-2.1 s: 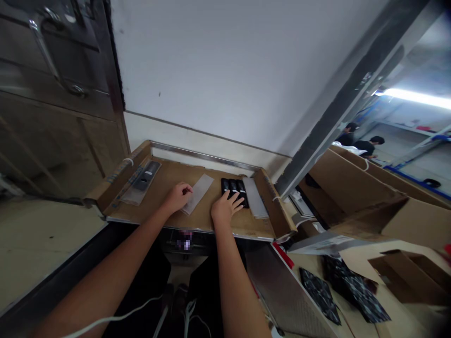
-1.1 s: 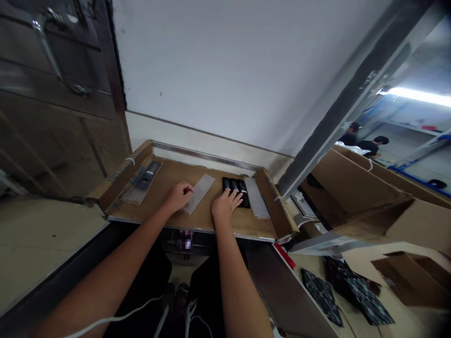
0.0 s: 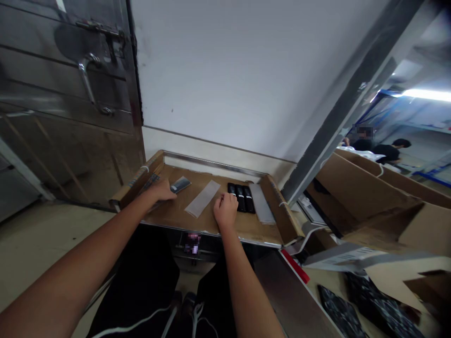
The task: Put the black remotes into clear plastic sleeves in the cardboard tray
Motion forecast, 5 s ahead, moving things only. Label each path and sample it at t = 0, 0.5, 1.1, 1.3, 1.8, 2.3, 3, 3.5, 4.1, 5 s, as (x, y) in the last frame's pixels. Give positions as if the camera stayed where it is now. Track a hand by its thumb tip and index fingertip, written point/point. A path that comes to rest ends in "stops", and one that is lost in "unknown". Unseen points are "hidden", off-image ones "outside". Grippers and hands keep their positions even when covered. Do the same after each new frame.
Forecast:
black remote: (178, 186) (185, 191) (195, 186) (191, 186) (185, 181) (186, 181) (187, 180) (187, 181) (185, 183) (218, 197)
clear plastic sleeve: (175, 187) (184, 192) (196, 184) (199, 175) (251, 172) (267, 198) (258, 204) (261, 208) (260, 202) (260, 202)
left hand: (175, 197)/(169, 191) (177, 204)/(182, 200) (192, 203)/(194, 190) (194, 199)/(193, 188) (190, 192)/(187, 188) (191, 192)/(186, 190) (191, 192)/(187, 189) (191, 191)/(187, 189) (186, 184)/(187, 187) (189, 202)/(193, 198)
right hand: (222, 199)/(221, 197) (211, 195)/(210, 196) (209, 177)/(207, 183) (214, 161)/(212, 167) (288, 161)/(287, 160) (270, 170)/(269, 170) (257, 179)/(257, 175) (255, 190)/(252, 189) (179, 199)/(186, 188) (216, 208)/(224, 197)

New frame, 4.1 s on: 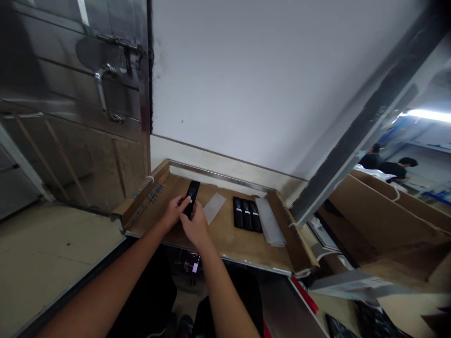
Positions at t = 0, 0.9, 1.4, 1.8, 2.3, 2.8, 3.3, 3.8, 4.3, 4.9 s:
black remote: (191, 198) (224, 214) (223, 212) (229, 202) (229, 205) (229, 211) stops
clear plastic sleeve: (211, 209) (205, 211) (202, 206) (201, 207) (202, 207) (203, 210) (205, 213) (201, 215) (205, 224) (207, 235)
left hand: (191, 198)/(191, 200) (193, 216)/(197, 213) (196, 212)/(193, 209) (193, 211)/(192, 209) (193, 212)/(192, 210) (192, 216)/(192, 216) (198, 218)/(192, 227) (200, 226)/(195, 238) (197, 217)/(193, 228) (197, 217)/(193, 226)
right hand: (183, 215)/(190, 202) (221, 225)/(231, 213) (220, 223)/(228, 212) (226, 211)/(229, 199) (227, 213)/(226, 205) (207, 219)/(205, 223) (206, 244)/(203, 245) (202, 245)/(204, 239) (214, 245)/(219, 258) (210, 255)/(207, 262)

